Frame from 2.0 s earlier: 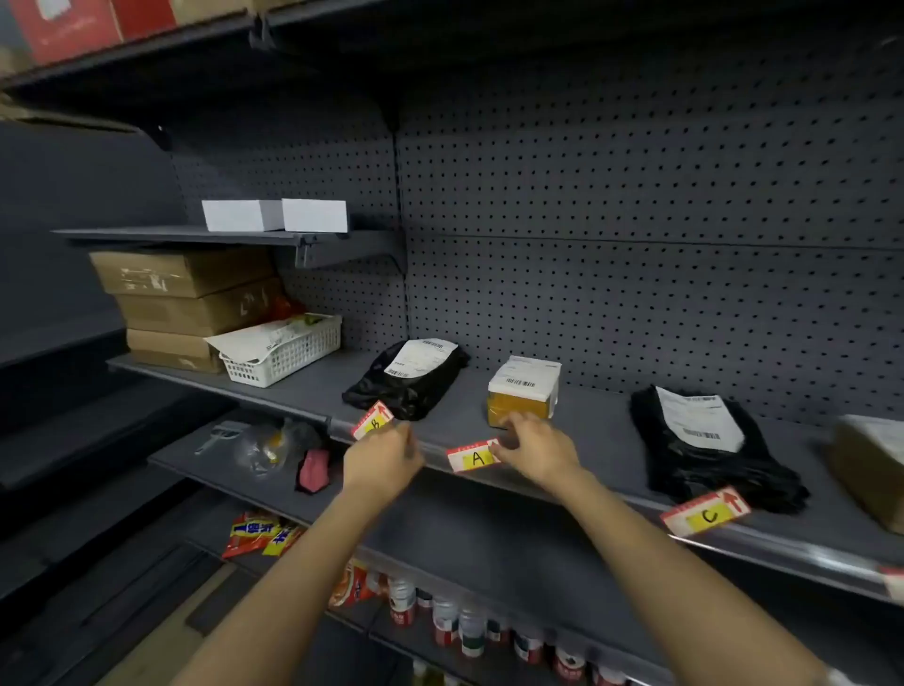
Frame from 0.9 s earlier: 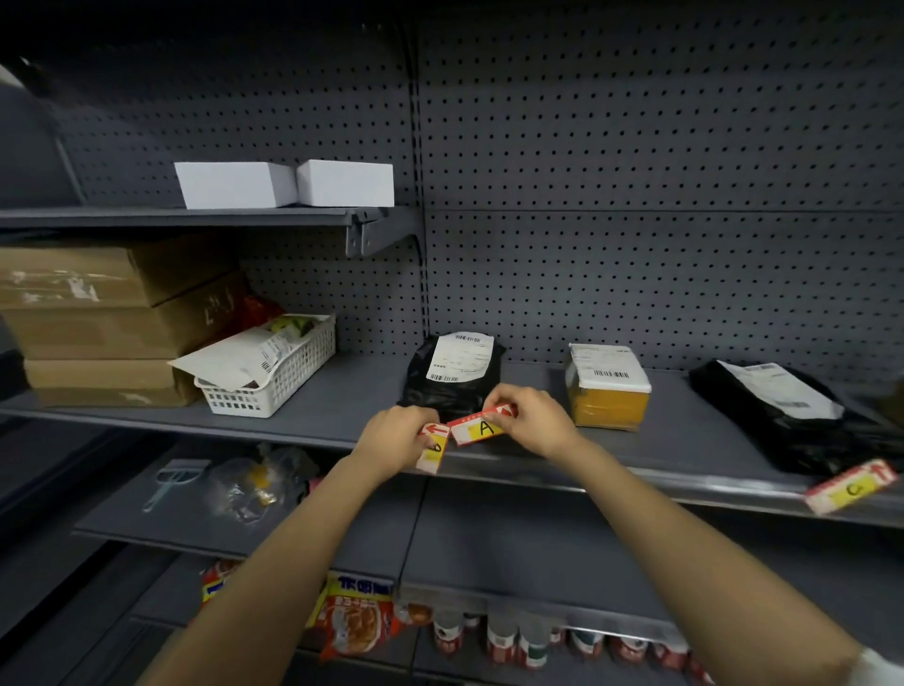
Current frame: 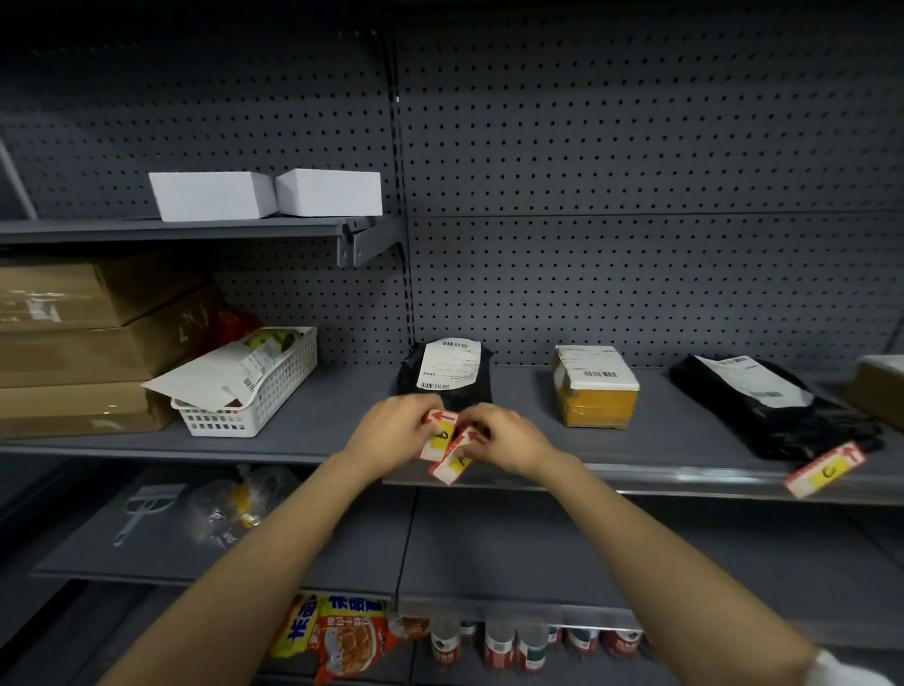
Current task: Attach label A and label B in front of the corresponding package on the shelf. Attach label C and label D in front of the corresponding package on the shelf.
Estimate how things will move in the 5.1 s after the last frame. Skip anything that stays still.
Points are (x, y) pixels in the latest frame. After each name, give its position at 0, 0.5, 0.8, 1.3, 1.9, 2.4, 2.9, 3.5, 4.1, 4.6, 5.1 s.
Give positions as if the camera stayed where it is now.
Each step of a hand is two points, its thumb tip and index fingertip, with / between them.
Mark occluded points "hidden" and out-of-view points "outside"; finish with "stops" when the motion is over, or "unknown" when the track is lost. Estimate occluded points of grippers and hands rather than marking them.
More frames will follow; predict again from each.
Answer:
red and yellow label B: (438, 434) (604, 442) (676, 456) (688, 452) (656, 454) (665, 459) (674, 465) hidden hidden hidden hidden
left hand: (434, 423)/(439, 421) (594, 427)/(594, 422) (652, 451)/(646, 428) (609, 494)/(605, 465) (602, 498)/(598, 481) (693, 471)/(682, 432) outside outside outside outside outside
right hand: (457, 450)/(452, 426) (598, 441)/(607, 425) (668, 445)/(674, 442) (679, 442)/(683, 435) (653, 445)/(656, 440) (704, 450)/(701, 422) outside outside outside outside outside

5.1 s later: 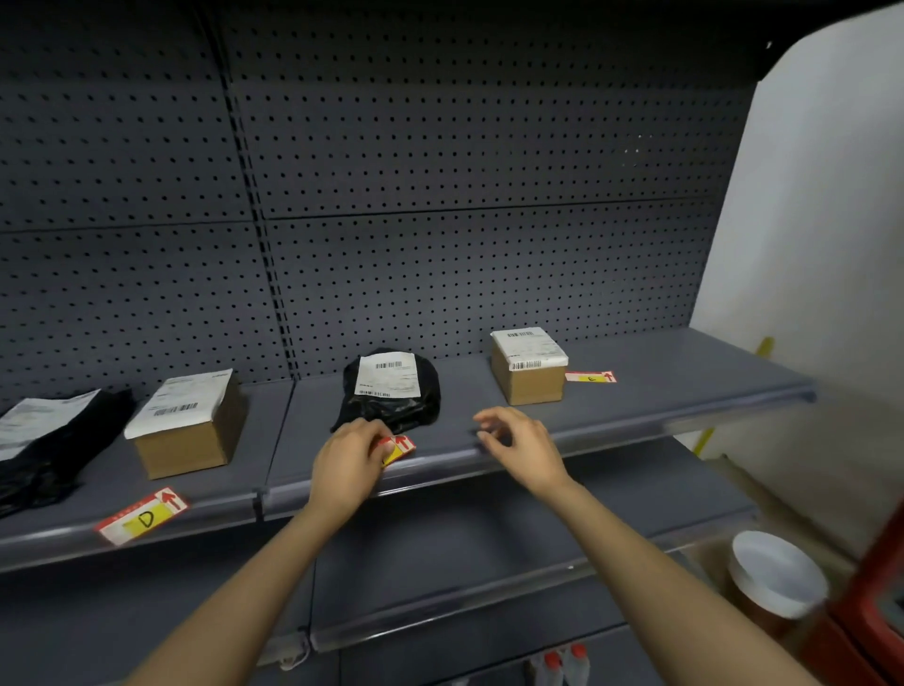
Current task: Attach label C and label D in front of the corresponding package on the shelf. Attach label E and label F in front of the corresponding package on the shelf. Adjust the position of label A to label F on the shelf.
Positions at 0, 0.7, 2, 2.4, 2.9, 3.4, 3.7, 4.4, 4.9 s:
red and yellow label E: (590, 376) (590, 376) (590, 376) (590, 376) (600, 376) (593, 375) (601, 363) (470, 479) (383, 439)
red and yellow label F: (394, 450) (548, 422) (556, 435) stops
left hand: (388, 442)/(387, 441) (554, 439)/(537, 414) (543, 444)/(536, 426) (606, 386)/(610, 370) (602, 346)/(600, 334) (596, 353)/(595, 343) (586, 370)/(588, 360) (421, 567)/(418, 541) (320, 507)/(323, 484)
right hand: (480, 437)/(474, 421) (561, 417)/(562, 415) (580, 423)/(573, 405) (637, 382)/(632, 369) (611, 376)/(606, 363) (604, 388)/(606, 370) (614, 371)/(614, 363) (494, 481)/(494, 473) (399, 432)/(395, 427)

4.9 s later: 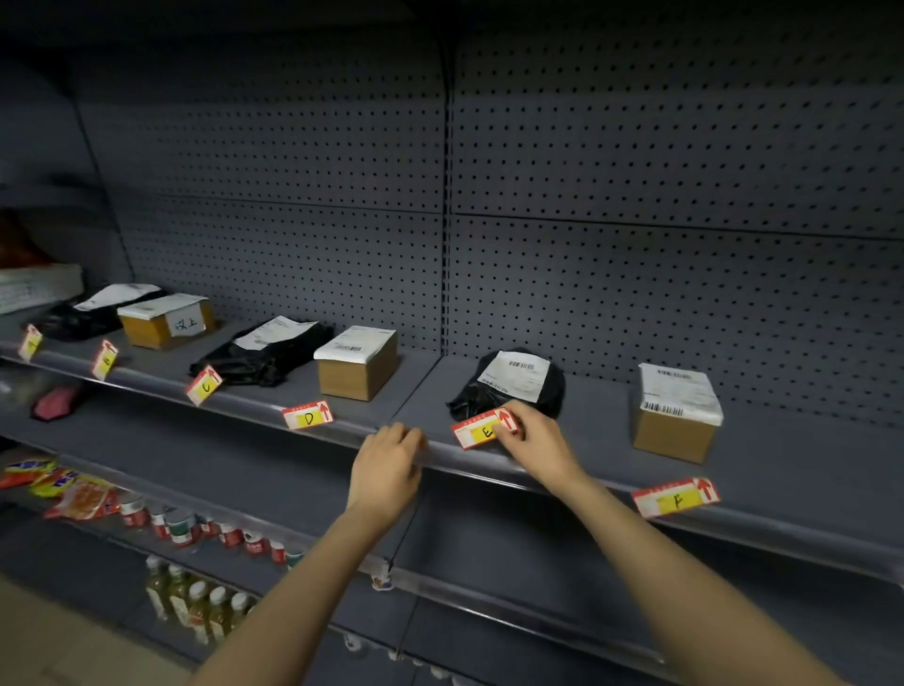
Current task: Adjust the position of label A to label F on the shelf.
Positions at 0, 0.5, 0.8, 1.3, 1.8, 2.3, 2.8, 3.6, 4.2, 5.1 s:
red and yellow label A: (30, 342) (30, 342) (30, 342) (30, 342) (30, 342) (30, 342) (30, 342) (30, 342) (26, 344) (40, 358)
red and yellow label E: (484, 427) (496, 430) (499, 440) (500, 439) (498, 454) (506, 449) stops
left hand: (412, 461)/(420, 443) (457, 464)/(457, 443) (452, 463)/(454, 457) (454, 481)/(460, 454) (459, 476)/(464, 453) (374, 477)/(374, 457) (109, 555)/(105, 544) outside outside outside/(12, 339)
right hand: (496, 425)/(495, 419) (507, 427)/(509, 420) (513, 435)/(514, 432) (511, 432)/(515, 428) (509, 448)/(512, 438) (443, 478)/(445, 454) (199, 546)/(202, 539) outside (16, 324)/(21, 308) (19, 346)/(20, 345)

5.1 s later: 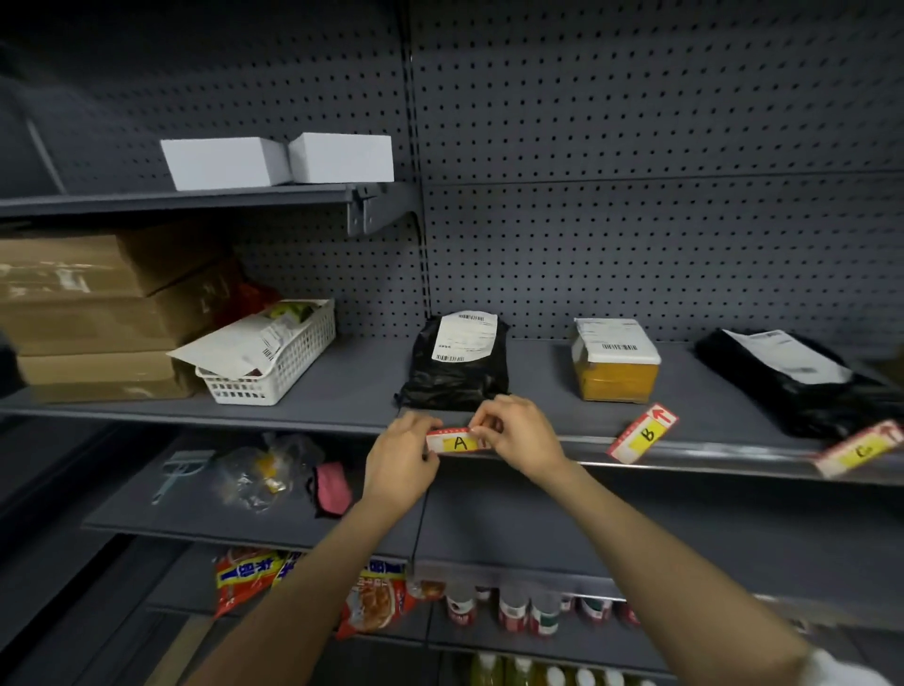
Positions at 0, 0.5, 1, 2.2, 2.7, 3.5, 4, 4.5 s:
red and yellow label A: (456, 441) (449, 445) (437, 443) (437, 443) (437, 443) (437, 443) (437, 443) hidden
red and yellow label B: (643, 433) (643, 433) (643, 433) (615, 451) (576, 450) stops
red and yellow label C: (859, 448) (859, 448) (859, 448) (859, 448) (859, 448) (851, 461) (833, 467) (794, 463)
left hand: (431, 449)/(440, 422) (416, 454)/(427, 424) (514, 442)/(519, 415) (596, 457)/(606, 431) (679, 461)/(694, 433) (855, 484)/(844, 451) (840, 480)/(829, 444) outside
right hand: (472, 432)/(474, 430) (476, 433)/(470, 425) (571, 410)/(564, 396) (676, 446)/(662, 441) (778, 459)/(747, 436) outside outside outside

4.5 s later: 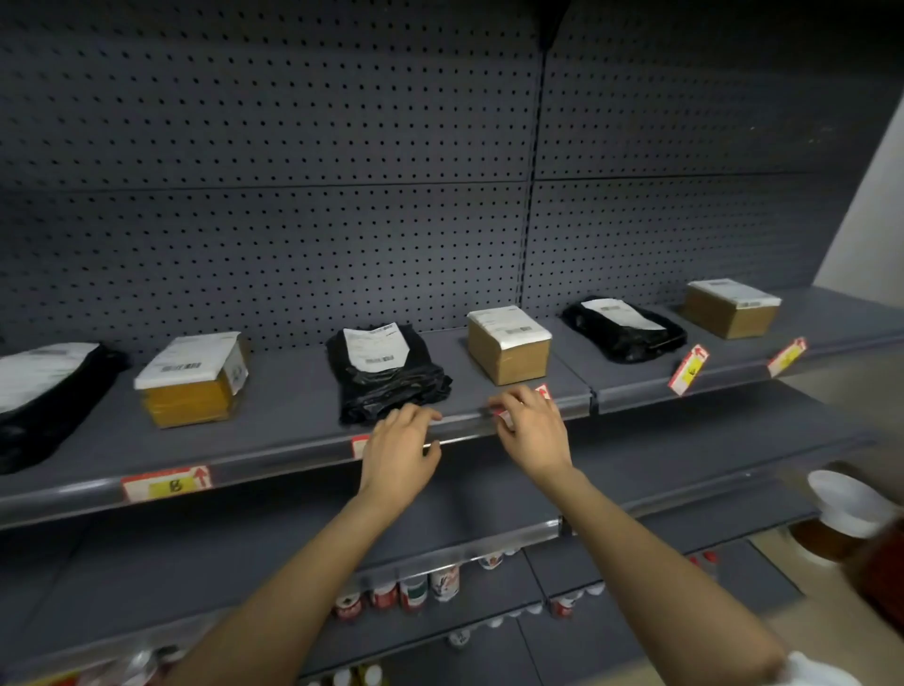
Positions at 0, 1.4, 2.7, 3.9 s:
red and yellow label D: (523, 403) (558, 410) (551, 411) (551, 411)
red and yellow label E: (688, 369) (688, 369) (697, 382) (713, 380)
left hand: (435, 437)/(438, 411) (565, 404)/(555, 379) (676, 402)/(664, 378) (795, 375)/(786, 350)
right hand: (502, 419)/(491, 404) (607, 388)/(587, 377) (713, 366)/(712, 360) (819, 342)/(806, 338)

